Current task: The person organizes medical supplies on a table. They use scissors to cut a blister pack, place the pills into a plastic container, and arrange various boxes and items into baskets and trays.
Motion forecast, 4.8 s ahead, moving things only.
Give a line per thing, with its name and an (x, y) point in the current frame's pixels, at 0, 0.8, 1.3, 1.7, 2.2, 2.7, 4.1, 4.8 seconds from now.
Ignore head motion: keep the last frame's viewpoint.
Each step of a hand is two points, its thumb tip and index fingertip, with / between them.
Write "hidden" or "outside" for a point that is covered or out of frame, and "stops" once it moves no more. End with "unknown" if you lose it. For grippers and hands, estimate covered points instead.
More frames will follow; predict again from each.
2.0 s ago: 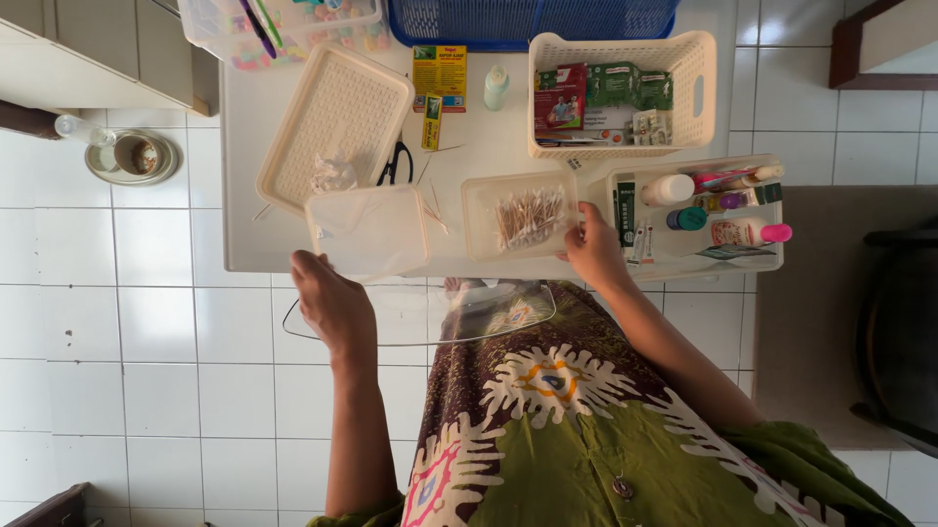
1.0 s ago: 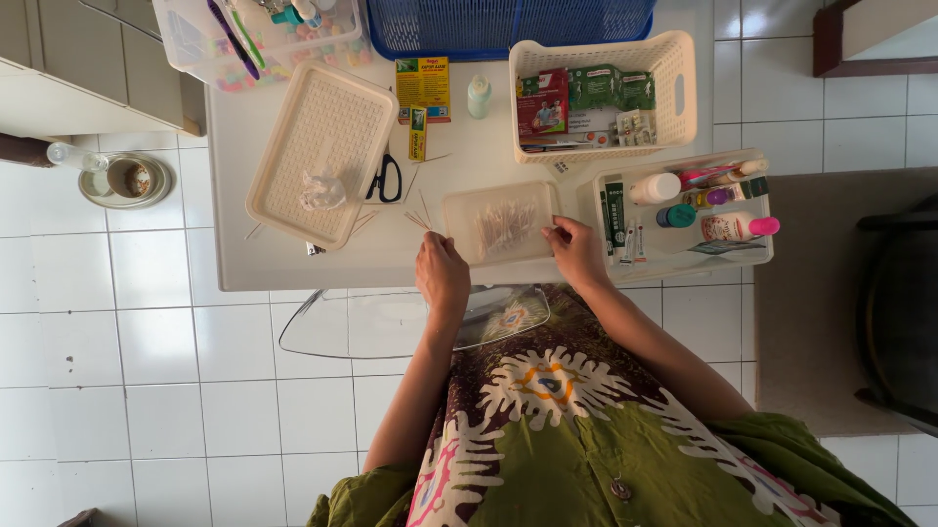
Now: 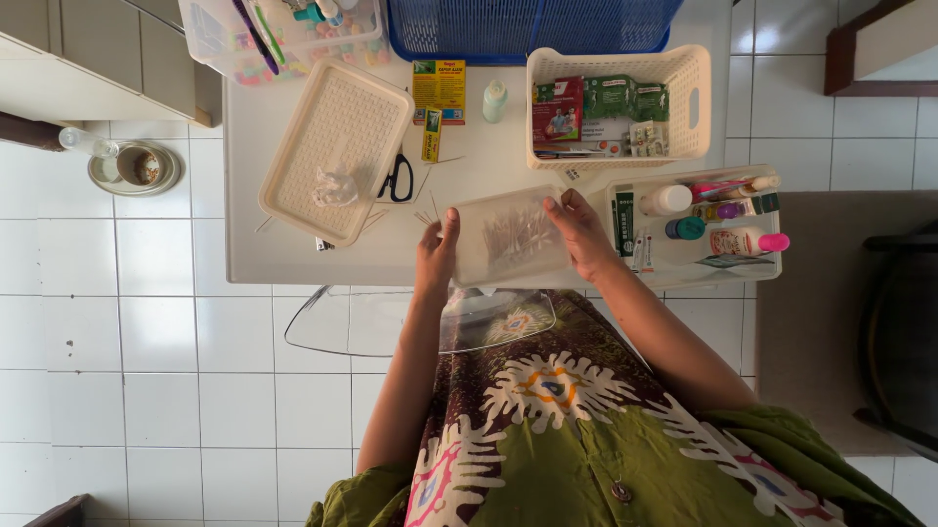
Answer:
translucent container with cotton swabs: (511, 239) (508, 230) (505, 227) (479, 232) (479, 232) (518, 216) (541, 181) (537, 156)
empty translucent container: (509, 234) (505, 227) (502, 224) (473, 229) (475, 229) (516, 211) (540, 175) (537, 151)
crumpled white tissue: (334, 186) (334, 186) (352, 181) (542, 196) (539, 183) (464, 175) (502, 219) (446, 167)
left hand: (453, 215)/(447, 226) (442, 219)/(458, 220) (348, 190)/(352, 177) (529, 219)/(546, 185) (536, 219)/(542, 177) (474, 209)/(479, 171) (517, 243)/(513, 222) (455, 180)/(452, 157)
right hand: (550, 202)/(563, 214) (538, 208)/(541, 188) (535, 223)/(544, 196) (523, 229)/(540, 187) (526, 224)/(548, 187) (539, 213)/(550, 180) (572, 190)/(607, 158) (570, 190)/(607, 157)

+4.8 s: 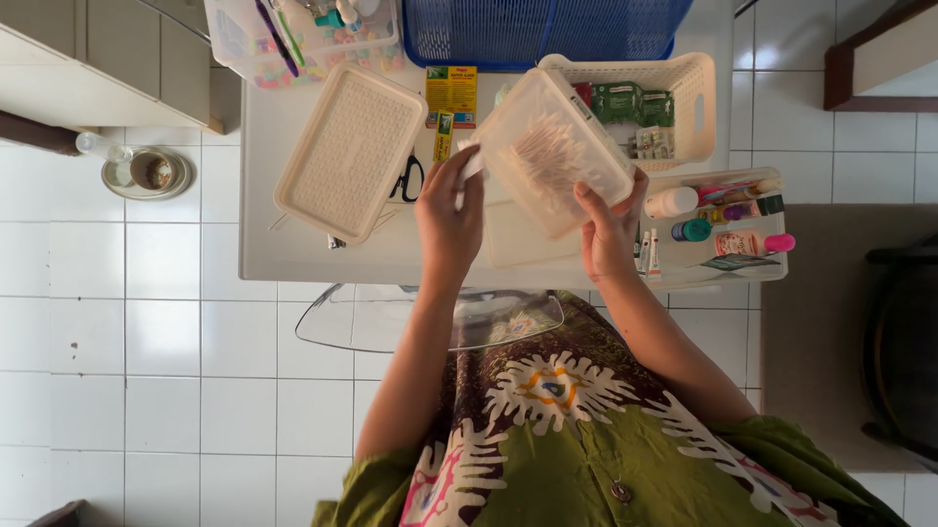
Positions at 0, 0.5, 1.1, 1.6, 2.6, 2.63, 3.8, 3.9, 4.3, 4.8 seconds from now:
translucent container with cotton swabs: (554, 155) (559, 149) (553, 151) (551, 147) (558, 147) (562, 145) (522, 167) (524, 165) (523, 206) (532, 234)
empty translucent container: (554, 151) (559, 144) (553, 147) (552, 141) (567, 138) (571, 136) (524, 160) (525, 159) (524, 200) (529, 230)
crumpled white tissue: (469, 158) (520, 197) (484, 153) (557, 235) (500, 179) (502, 179) (536, 184) (545, 196) (549, 245) (528, 167)
left hand: (474, 174)/(472, 153) (536, 227)/(537, 201) (488, 186)/(493, 159) (552, 246)/(559, 226) (483, 202)/(492, 179) (483, 202)/(492, 178) (532, 201)/(540, 179) (552, 226)/(560, 195) (552, 299)/(558, 268) (530, 172)/(529, 156)
right hand: (585, 189)/(622, 159) (594, 178)/(628, 154) (592, 180)/(617, 152) (596, 174)/(619, 149) (559, 198)/(575, 153) (560, 197)/(578, 152) (581, 189)/(537, 178) (584, 186)/(532, 181) (570, 196)/(544, 197) (547, 232)/(541, 217)

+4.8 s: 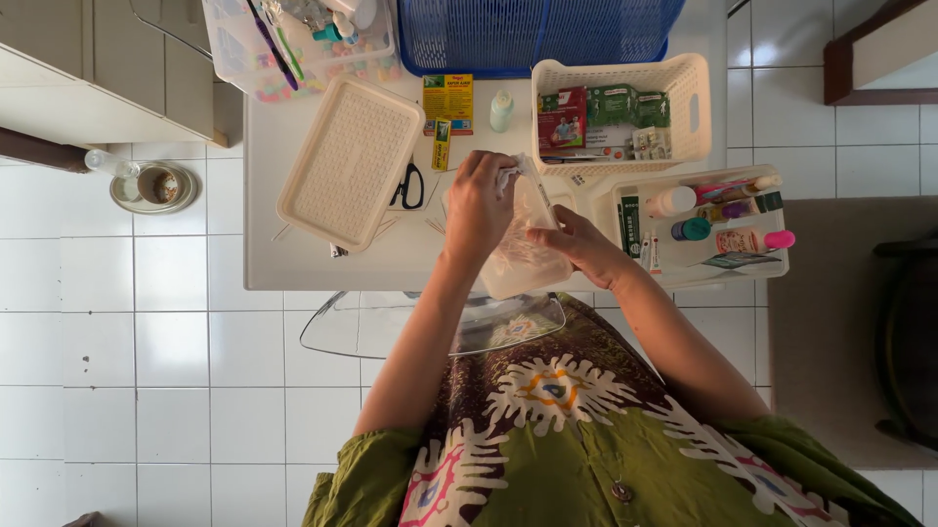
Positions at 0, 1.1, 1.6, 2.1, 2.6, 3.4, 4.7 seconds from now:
translucent container with cotton swabs: (520, 239) (511, 245) (520, 207) (615, 139) (520, 257) (507, 238) (499, 251)
empty translucent container: (517, 234) (508, 241) (520, 202) (621, 128) (518, 252) (509, 235) (414, 136)
crumpled white tissue: (509, 173) (477, 192) (490, 242) (410, 236) hidden hidden hidden
cream woven-pattern basket lid: (352, 162) (352, 162) (352, 162) (352, 162) (343, 166) (240, 239) (324, 208)
left hand: (513, 177)/(510, 162) (487, 192)/(479, 184) (493, 244)/(496, 244) (409, 243)/(412, 236) (342, 230)/(352, 241) (266, 326)/(280, 326) (320, 271)/(336, 276)
right hand: (534, 236)/(529, 221) (528, 249)/(526, 231) (545, 224)/(551, 206) (650, 155)/(627, 143) (547, 238)/(547, 235) (512, 209)/(523, 195) (439, 169)/(436, 166)

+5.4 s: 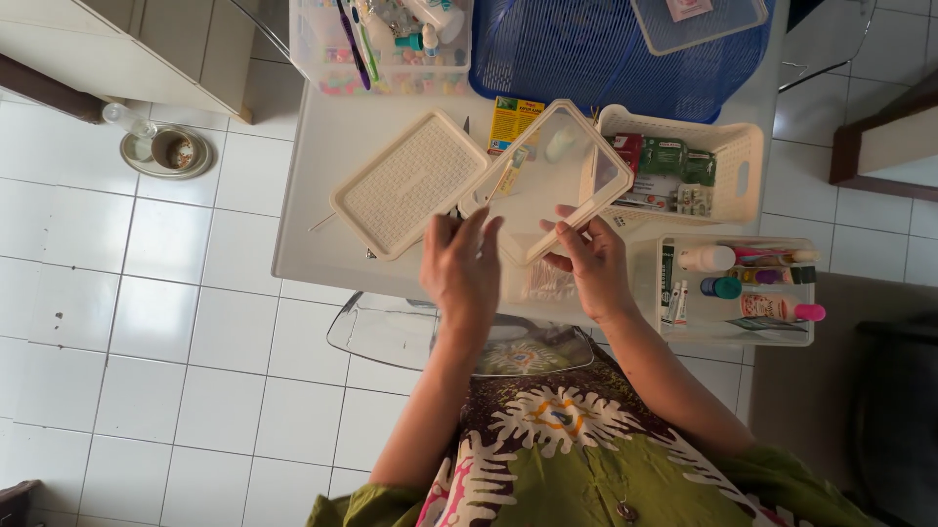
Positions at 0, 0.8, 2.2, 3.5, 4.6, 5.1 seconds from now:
empty translucent container: (545, 181) (553, 205) (572, 203) (451, 214) (438, 226) (444, 206)
left hand: (497, 229)/(483, 213) (498, 229)/(491, 221) (334, 40)/(318, 40) (436, 230)/(429, 219) (473, 255)/(484, 249) (489, 248)/(500, 236)
right hand: (562, 227)/(556, 210) (559, 250)/(555, 237) (589, 233)/(580, 231) (479, 234)/(488, 184) (486, 222)/(464, 185) (491, 206)/(480, 164)

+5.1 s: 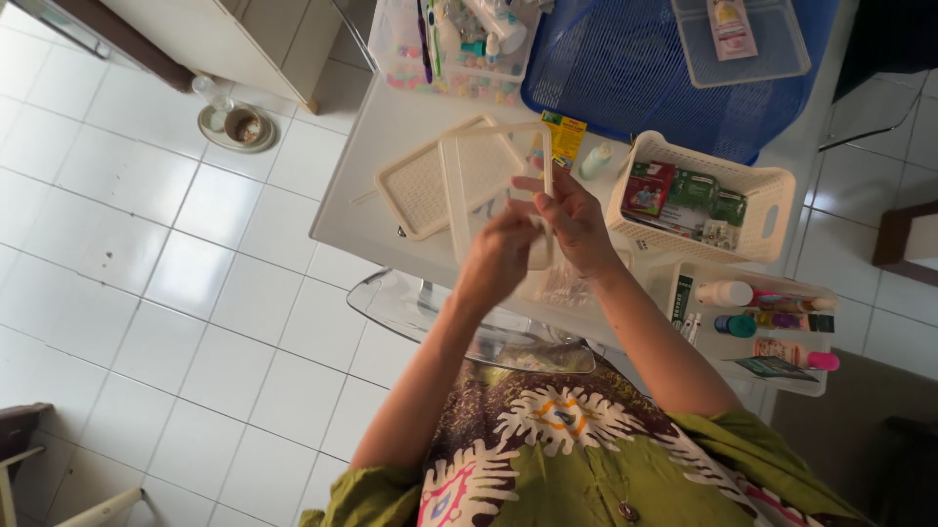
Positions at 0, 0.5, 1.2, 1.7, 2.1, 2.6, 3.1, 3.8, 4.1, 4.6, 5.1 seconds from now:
empty translucent container: (495, 190) (496, 202) (478, 208) (472, 206) (476, 179) (450, 191) (468, 176) (533, 151) (521, 208) (545, 199) (544, 176)
crumpled white tissue: hidden hidden hidden (498, 248) (487, 237) (474, 223) (460, 215) (435, 201) (488, 191) (568, 277) (564, 245)
left hand: (530, 237)/(543, 227) (511, 258)/(516, 251) (507, 248)/(524, 239) (493, 264)/(491, 257) (450, 297)/(449, 292) (473, 249)/(471, 221) (435, 279)/(432, 271) (446, 232)/(443, 213) (471, 214)/(482, 192) (538, 304)/(559, 292) (543, 266)/(546, 253)
right hand: (541, 196)/(535, 158) (534, 203)/(536, 159) (516, 207)/(517, 167) (493, 216)/(503, 167) (496, 204)/(509, 157) (478, 219)/(489, 163) (499, 197)/(509, 145) (575, 153)/(553, 145) (533, 210)/(526, 198) (567, 203)/(544, 190) (565, 191)/(532, 193)

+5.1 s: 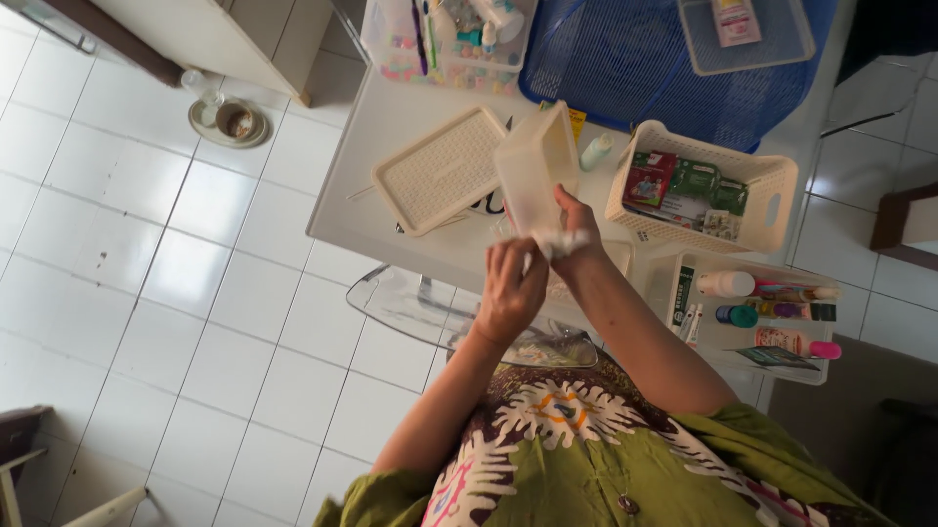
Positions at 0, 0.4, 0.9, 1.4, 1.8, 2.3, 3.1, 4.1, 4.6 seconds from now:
translucent container with cotton swabs: (594, 272) (594, 272) (594, 272) (594, 272) (594, 272) (594, 272) (610, 264) (532, 265) (525, 278)
empty translucent container: (538, 173) (542, 179) (532, 198) (516, 264) (503, 228) (623, 207) (574, 274) (498, 282) (496, 293)
crumpled white tissue: (558, 242) (514, 218) (551, 239) (467, 197) (535, 170) hidden hidden hidden hidden
left hand: (538, 262)/(540, 249) (510, 239)/(507, 217) (545, 256)/(552, 237) (465, 191)/(463, 181) (542, 218)/(546, 196) (513, 209)/(500, 191) (528, 267)/(522, 255) (460, 272)/(450, 272) (459, 286)/(444, 288)
right hand: (559, 188)/(526, 191) (545, 201)/(517, 196) (543, 216)/(521, 216) (533, 235)/(525, 214) (550, 197)/(541, 176) (624, 237)/(654, 224) (615, 298)/(633, 283) (580, 269)/(550, 275) (557, 293)/(549, 287)

